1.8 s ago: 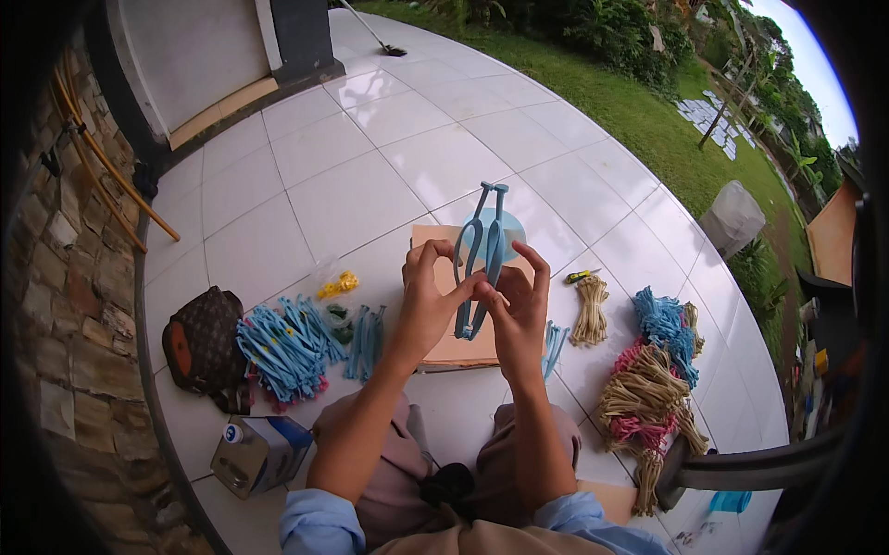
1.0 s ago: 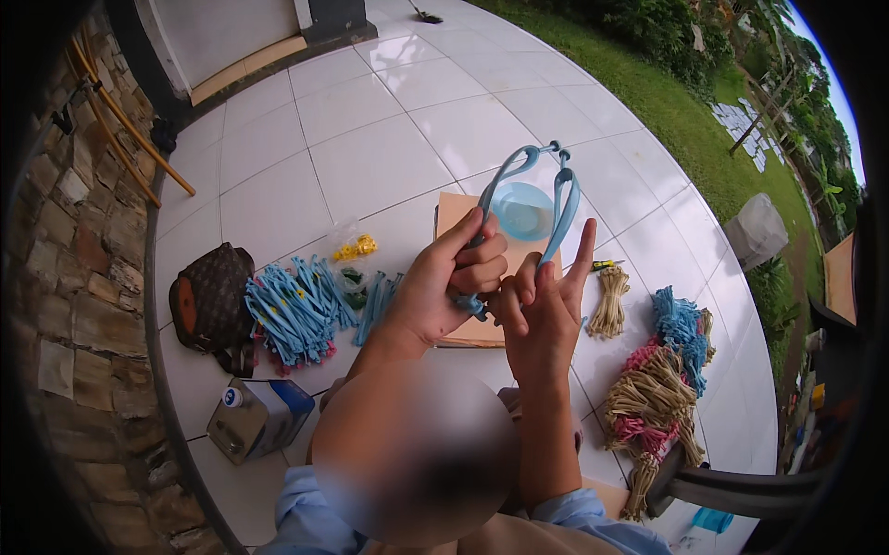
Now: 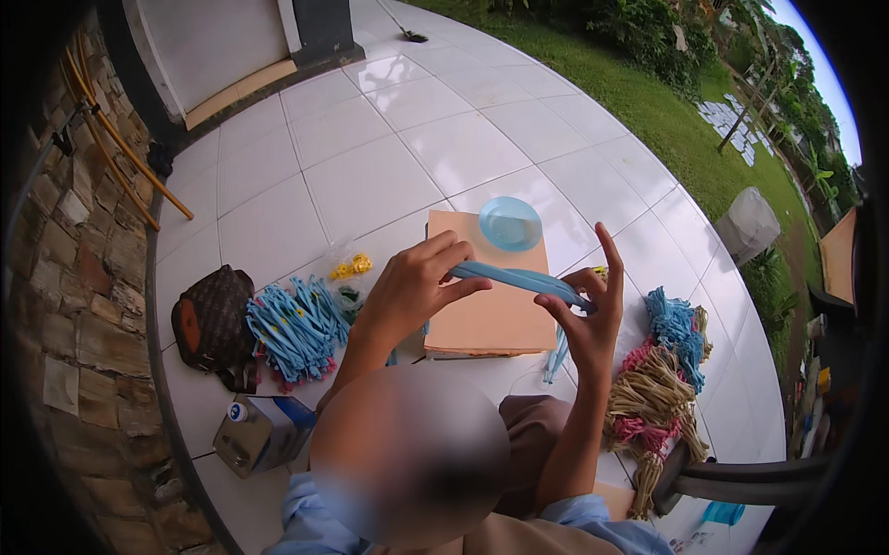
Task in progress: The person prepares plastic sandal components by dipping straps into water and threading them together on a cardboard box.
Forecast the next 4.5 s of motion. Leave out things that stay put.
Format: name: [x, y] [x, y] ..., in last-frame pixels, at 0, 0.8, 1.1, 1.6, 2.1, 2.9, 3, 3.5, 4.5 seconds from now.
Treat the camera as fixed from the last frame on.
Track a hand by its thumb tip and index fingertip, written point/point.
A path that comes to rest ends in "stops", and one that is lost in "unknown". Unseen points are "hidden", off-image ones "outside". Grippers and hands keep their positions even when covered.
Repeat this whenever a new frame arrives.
joined pair of light blue sandal straps: [521, 280] [562, 248] [635, 267] [590, 274] [581, 283] [590, 288] [592, 289] [558, 285] [543, 282]
left hand: [477, 282]/[465, 263] [540, 282]/[531, 253] [411, 223]/[383, 186] [526, 224]/[526, 178] [534, 263]/[541, 224] [542, 287]/[540, 255] [538, 290]/[537, 280] [487, 283]/[493, 271] [478, 284]/[508, 285]
right hand: [528, 296]/[594, 226] [562, 260]/[545, 244] [648, 240]/[640, 208] [602, 280]/[590, 249] [594, 299]/[585, 261] [611, 283]/[620, 252] [612, 282]/[620, 255] [560, 282]/[556, 252] [546, 284]/[548, 242]

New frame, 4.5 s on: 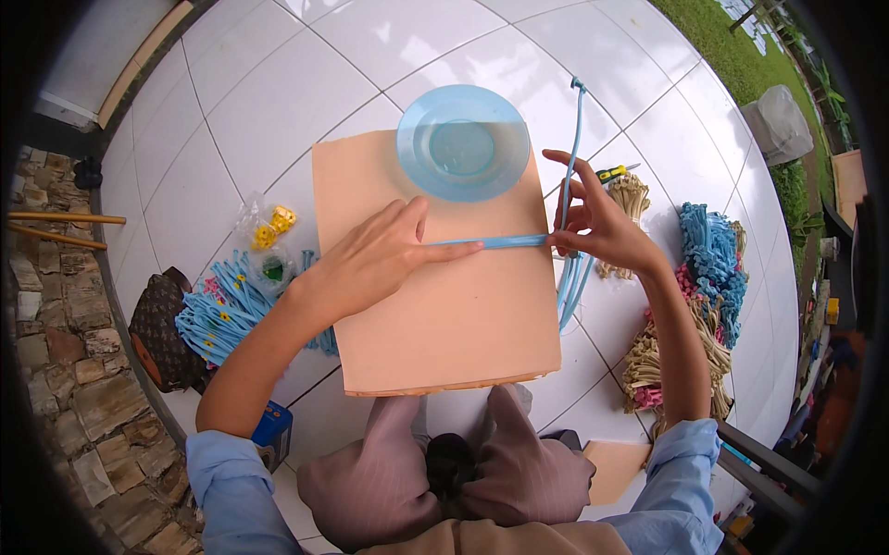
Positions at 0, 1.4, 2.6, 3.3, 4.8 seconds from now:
joined pair of light blue sandal straps: [545, 241] [540, 239] [511, 233] stops
left hand: [427, 258]/[480, 253] [483, 284]/[507, 246] [476, 275]/[512, 240] [473, 274]/[505, 243] [480, 283]/[500, 248]
right hand: [550, 239]/[549, 158] [553, 231]/[576, 173] [482, 175]/[456, 164] [571, 181]/[557, 158] [566, 250]/[564, 228]

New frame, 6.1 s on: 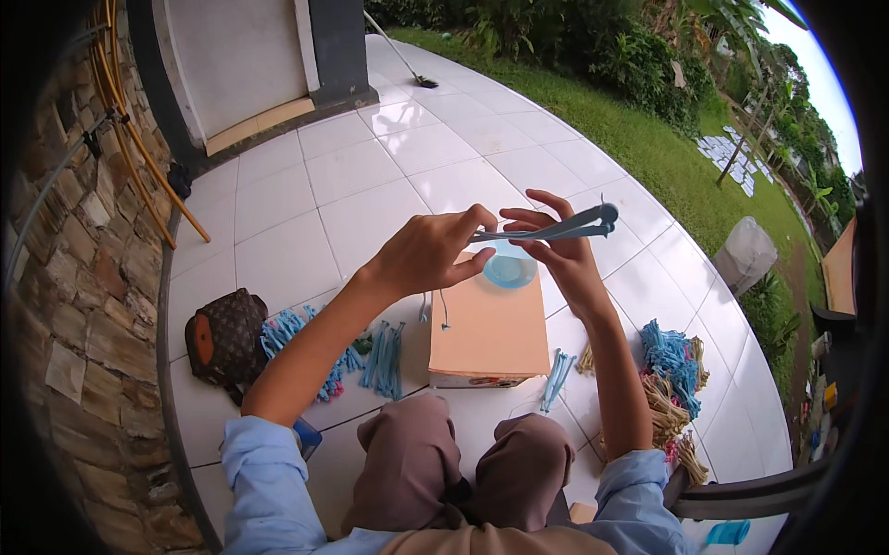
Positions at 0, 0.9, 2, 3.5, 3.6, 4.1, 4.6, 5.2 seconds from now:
joined pair of light blue sandal straps: [507, 234] [601, 305] [564, 306] [549, 317] [554, 322] [565, 348] [562, 352] [587, 326]
left hand: [482, 252]/[485, 233] [529, 227]/[533, 236] [517, 307]/[510, 297] [512, 321]/[523, 313] [518, 326]/[527, 315] [597, 307]/[597, 308] [583, 301]/[580, 307] [553, 330]/[557, 323]
right hand: [524, 237]/[526, 197] [637, 283]/[627, 258] [582, 316]/[583, 274] [557, 322]/[559, 286] [559, 326]/[557, 298] [566, 347]/[560, 338] [559, 353]/[560, 343] [610, 319]/[616, 309]

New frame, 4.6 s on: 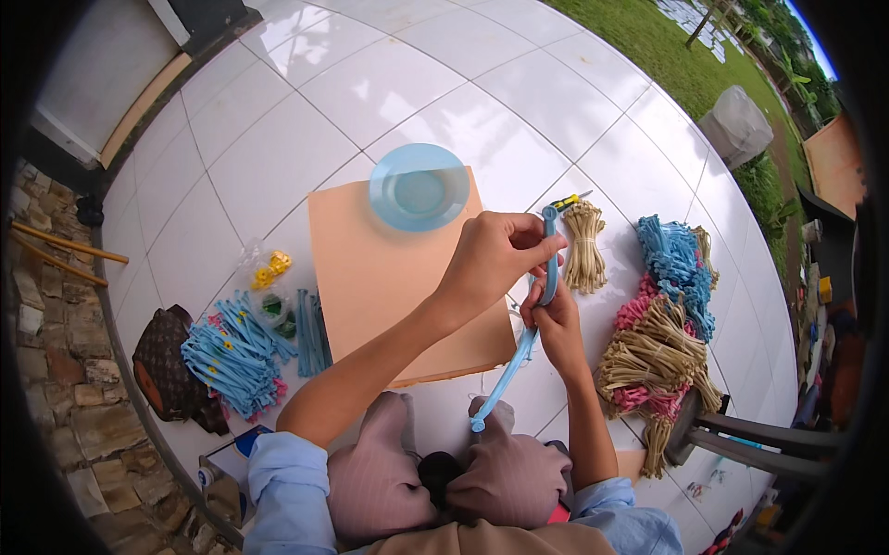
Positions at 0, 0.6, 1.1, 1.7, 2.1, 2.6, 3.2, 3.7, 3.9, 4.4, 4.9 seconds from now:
joined pair of light blue sandal straps: [533, 322] [571, 286] [562, 285] [530, 260] [587, 227] [370, 189] [133, 330] [218, 435] [276, 518] [356, 530] [358, 471]
left hand: [560, 243]/[554, 248] [508, 321]/[517, 291] [492, 333]/[501, 293] [411, 269]/[409, 253] [406, 248]/[395, 214] [430, 321]/[425, 291] [165, 342]/[115, 287] [215, 431]/[228, 339] [257, 533]/[340, 425] [345, 519]/[437, 461] [300, 437]/[422, 434]
right hand: [532, 309]/[530, 296] [607, 256]/[616, 242] [594, 254]/[605, 240] [544, 255]/[562, 196] [596, 203]/[641, 122] [350, 1]/outside [260, 533]/outside unknown

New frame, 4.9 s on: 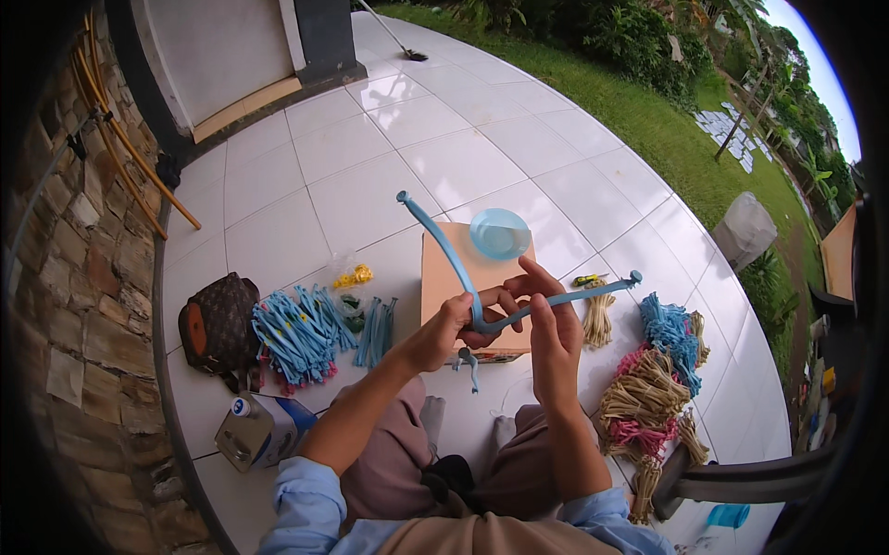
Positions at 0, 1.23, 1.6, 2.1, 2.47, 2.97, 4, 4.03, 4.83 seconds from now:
joined pair of light blue sandal straps: [482, 325] [570, 256] [508, 312] [470, 311] [502, 334] [526, 289] [532, 300] [532, 301] [621, 278]
left hand: [469, 287]/[511, 324] [485, 280]/[541, 306] [430, 224]/[462, 223] [441, 241]/[494, 245] [507, 257]/[547, 249] [532, 301]/[535, 277] [544, 306]/[523, 311] [544, 306]/[524, 310] [407, 225]/[387, 198]
right hand: [530, 295]/[526, 258] [607, 202]/[578, 197] [604, 312]/[588, 315] [522, 369]/[501, 366] [541, 334]/[538, 319] [551, 275]/[590, 225] [552, 289]/[561, 267] [552, 290]/[559, 270] [608, 263]/[620, 226]

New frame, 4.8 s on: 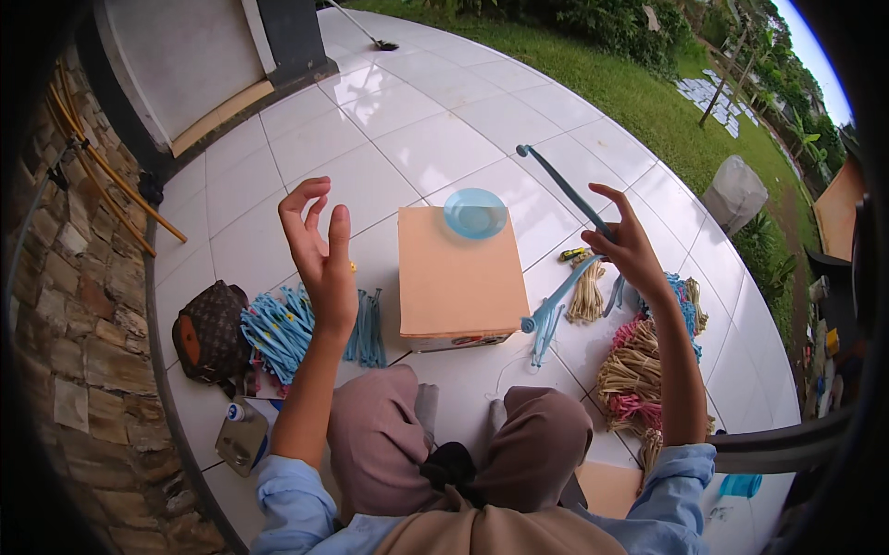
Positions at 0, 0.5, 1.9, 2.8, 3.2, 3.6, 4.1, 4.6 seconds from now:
joined pair of light blue sandal straps: [600, 247] [542, 277] [514, 261] [512, 260] stops
left hand: [358, 212]/[336, 187] [500, 274]/[503, 264] [463, 275]/[483, 260] [465, 280]/[484, 263] stops
right hand: [584, 232]/[594, 192] [544, 281]/[527, 241] [517, 285]/[529, 249] [522, 281]/[481, 224] [508, 273]/[469, 230] [485, 249]/[473, 222] stops

